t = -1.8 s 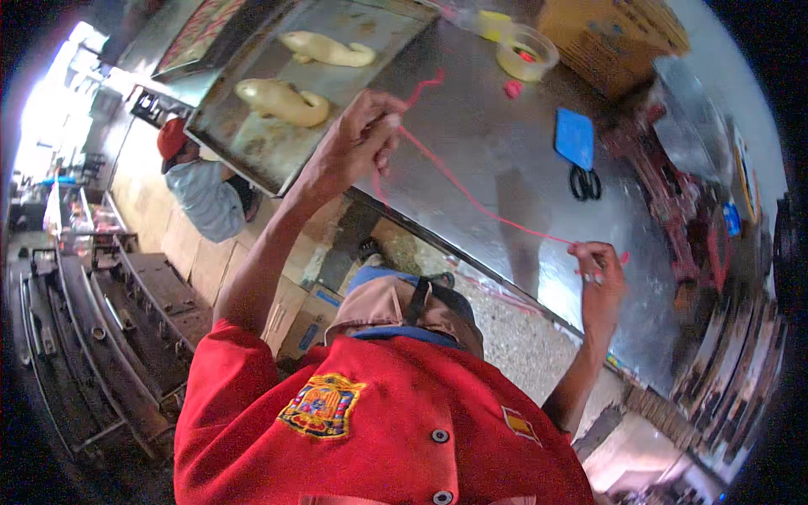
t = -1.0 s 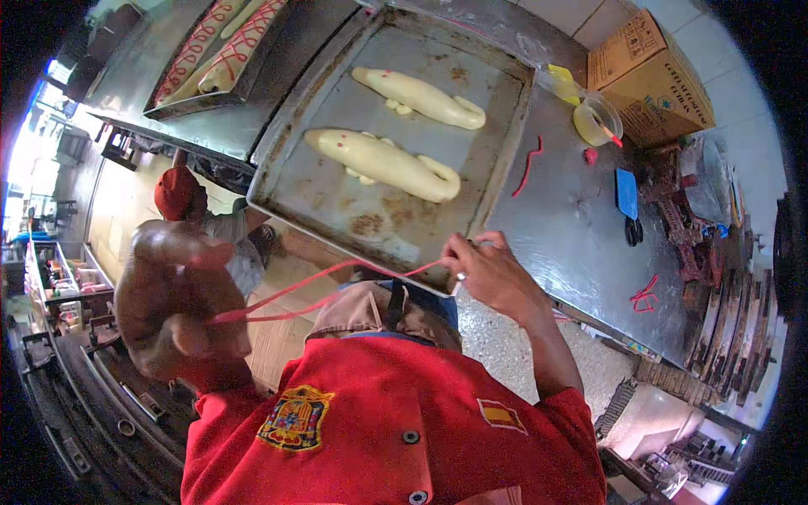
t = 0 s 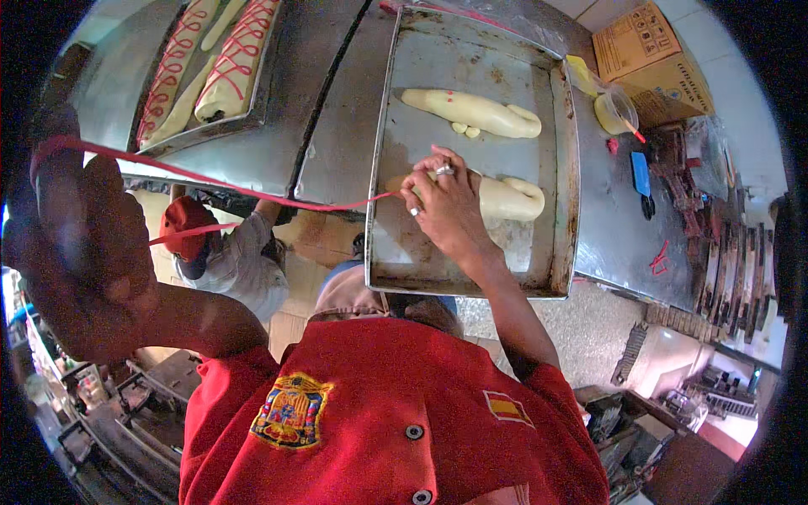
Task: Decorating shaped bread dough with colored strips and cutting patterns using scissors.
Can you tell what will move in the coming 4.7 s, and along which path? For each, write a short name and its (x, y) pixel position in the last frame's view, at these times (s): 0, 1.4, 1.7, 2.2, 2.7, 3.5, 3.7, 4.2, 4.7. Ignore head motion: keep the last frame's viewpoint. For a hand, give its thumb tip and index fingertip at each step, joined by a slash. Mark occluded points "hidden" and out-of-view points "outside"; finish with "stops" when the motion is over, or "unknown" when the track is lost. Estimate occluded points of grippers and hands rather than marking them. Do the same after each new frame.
long red dough strip: (227, 184) (299, 128) (313, 124) (397, 156) (428, 164) (450, 149) (459, 158) (462, 176) (456, 173)
left hand: (84, 245)/(112, 155) (145, 113)/(252, 44) (215, 119)/(268, 61) (406, 287)/(416, 265) (369, 213)/(367, 194) (389, 167)/(393, 153) (396, 170)/(402, 158) (385, 199)/(389, 189) (388, 184)/(390, 173)
right hand: (409, 197)/(413, 186) (412, 197)/(408, 181) (406, 203)/(406, 185) (412, 153)/(388, 190) (409, 130)/(387, 199) (458, 121)/(421, 172) (471, 129)/(432, 177) (483, 151)/(439, 197) (477, 155)/(434, 197)

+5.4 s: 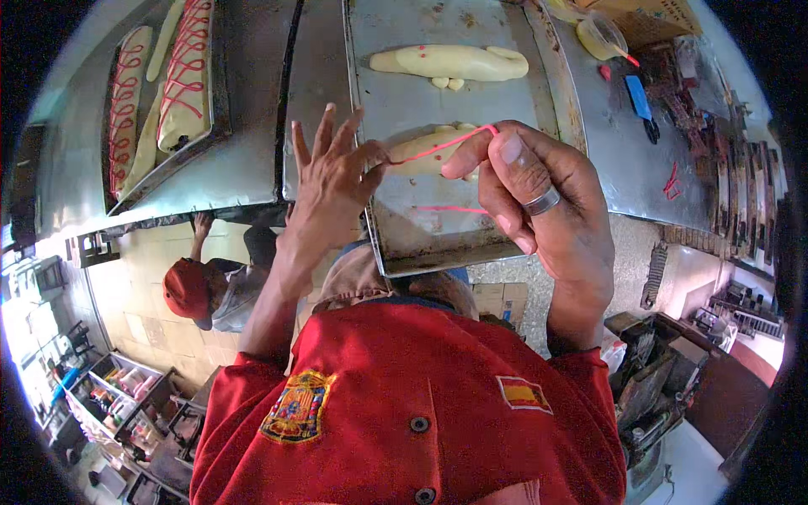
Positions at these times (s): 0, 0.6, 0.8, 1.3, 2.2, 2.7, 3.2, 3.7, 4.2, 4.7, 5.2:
long red dough strip: (465, 138) (445, 129) (449, 131) (466, 146) (449, 152) (496, 159) (515, 150) (485, 155) stops
left hand: (376, 166)/(378, 152) (377, 146)/(377, 142) (377, 149)/(378, 144) (381, 146)/(376, 136) (397, 150)/(409, 124) (427, 169)/(466, 143) (427, 171)/(465, 143) (443, 180)/(485, 151) (480, 198)/(499, 161) (484, 191)/(495, 160) (478, 180)/(491, 163)
right hand: (503, 120)/(448, 175) (476, 121)/(431, 165) (485, 124)/(440, 163) (511, 135)/(472, 162) (470, 157)/(464, 161) (541, 183)/(542, 173) (581, 161)/(578, 162) (514, 156)/(515, 152) (567, 161)/(568, 155) (549, 141)/(545, 137) (539, 156)/(534, 141)

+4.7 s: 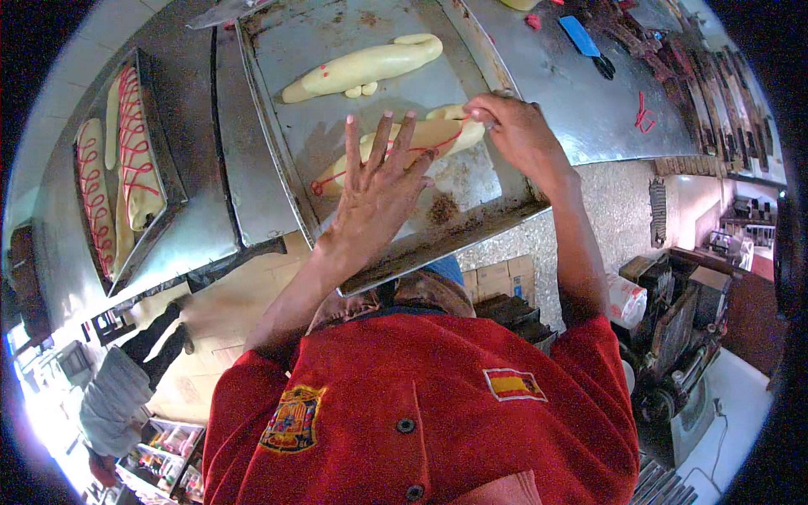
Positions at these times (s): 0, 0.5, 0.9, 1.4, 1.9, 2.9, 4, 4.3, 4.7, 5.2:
long red dough strip: (423, 150) (423, 149) (437, 149) (439, 138) (418, 146) (447, 144) (427, 146) (419, 147) (404, 153) (404, 153)
red dough strip: hidden hidden hidden hidden hidden hidden (492, 39) (492, 39) (492, 39) (526, 81)
left hand: (426, 186)/(428, 152) (417, 177)/(427, 156) (422, 163)/(421, 150) (402, 158)/(397, 146) (356, 154)/(353, 139) (433, 141)/(444, 118) (406, 138)/(425, 110) (363, 139)/(376, 112) (303, 174)/(290, 142) (463, 183)/(453, 148)
right hand: (481, 114)/(477, 111) (477, 133)/(467, 118) (496, 110)/(491, 103) (549, 107)/(544, 100) (502, 133)/(496, 127) (481, 132)/(471, 113) (483, 130)/(479, 110) (488, 123)/(496, 109) (512, 64)/(506, 52) (531, 83)/(532, 76)

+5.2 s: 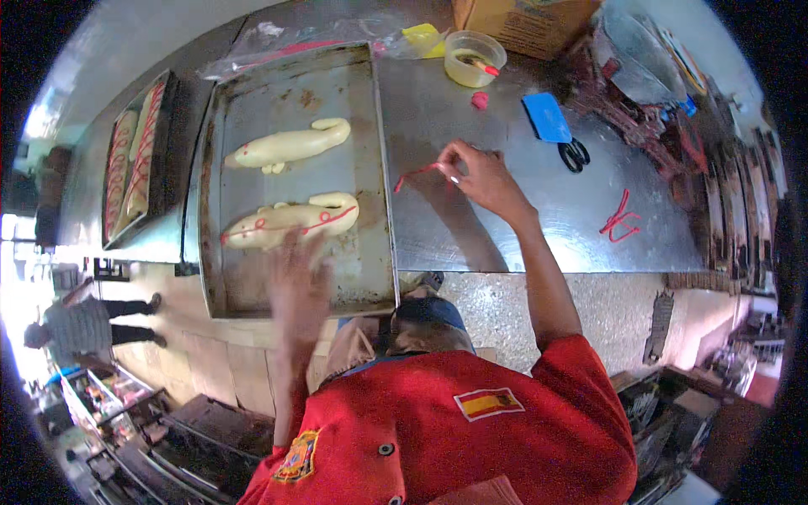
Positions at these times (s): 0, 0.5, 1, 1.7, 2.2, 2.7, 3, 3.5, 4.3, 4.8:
red dough strip: (418, 170) (505, 235) (501, 230) (505, 201) (503, 223) (510, 227) (514, 220) (527, 227) (539, 231) (537, 225)
left hand: (323, 265)/(316, 232) (496, 264)/(498, 227) (494, 254)/(488, 220) (483, 212)/(466, 178) (514, 255)/(504, 220) (504, 251)/(496, 215) (504, 238)/(495, 203) (539, 245)/(538, 213) (554, 249)/(552, 215) (548, 247)/(548, 212)
right hand: (446, 171)/(452, 163) (529, 238)/(530, 230) (497, 201)/(513, 171) (518, 179)/(531, 150) (524, 183)/(528, 159) (514, 192)/(529, 163) (517, 185)/(530, 154) (545, 182)/(556, 154) (562, 193)/(578, 166) (548, 252)/(559, 213)

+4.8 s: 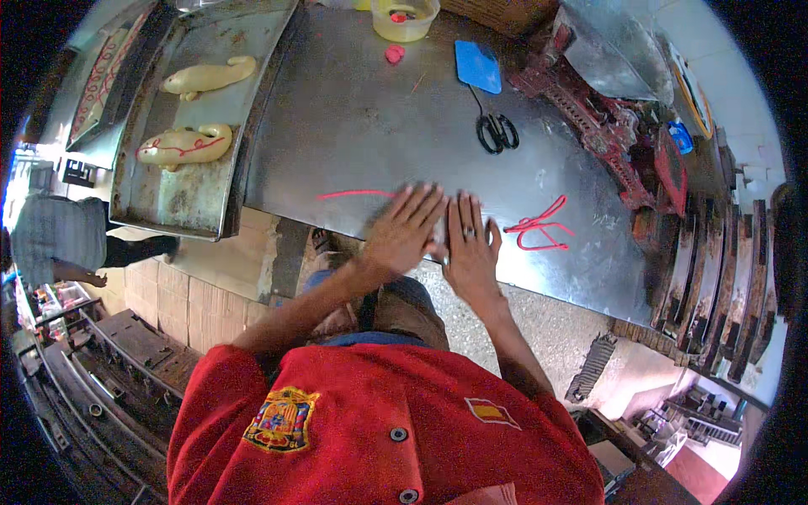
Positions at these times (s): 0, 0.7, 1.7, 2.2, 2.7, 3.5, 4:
red dough strip: (410, 196) (431, 197) (422, 180) (410, 163) (395, 185) (365, 189) (377, 187)
left hand: (436, 231)/(444, 190) (425, 226)/(429, 190) (396, 224)/(386, 185) (367, 190)/(351, 154) (363, 225)/(347, 185) (331, 216)/(322, 180) (324, 203)/(312, 167)
right hand: (431, 236)/(458, 194) (447, 237)/(478, 199) (463, 234)/(498, 204) (466, 212)/(501, 183) (378, 161)/(404, 125) (372, 143)/(396, 111) (334, 142)/(352, 103)

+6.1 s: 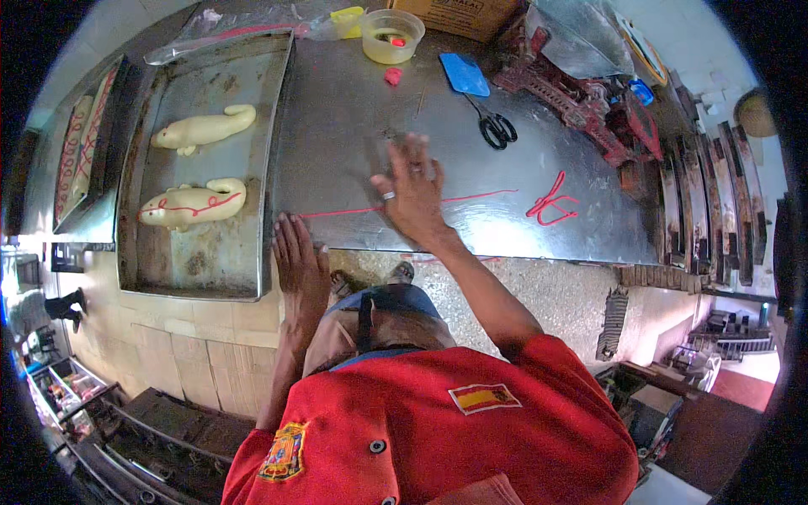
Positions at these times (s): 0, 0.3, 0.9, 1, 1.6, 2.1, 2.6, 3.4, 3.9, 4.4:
red dough strip: (398, 206) (406, 202) (410, 199) (411, 202) (409, 191) (404, 202) (409, 183) (410, 199) (397, 210) (392, 195)
left hand: (326, 244)/(298, 214) (429, 239)/(420, 197) (430, 223)/(424, 189) (430, 224)/(424, 189) (411, 223)/(401, 187) (400, 231)/(394, 197) (394, 204)/(389, 168) (346, 238)/(327, 205) (337, 258)/(312, 225) (327, 241)/(298, 210)
right hand: (385, 168)/(404, 134) (442, 152)/(462, 126) (439, 149)/(455, 119) (438, 156)/(454, 125) (404, 159)/(423, 124) (400, 165)/(417, 128) (408, 140)/(425, 108) (351, 168)/(368, 132) (353, 186)/(372, 151) (340, 149)/(355, 117)

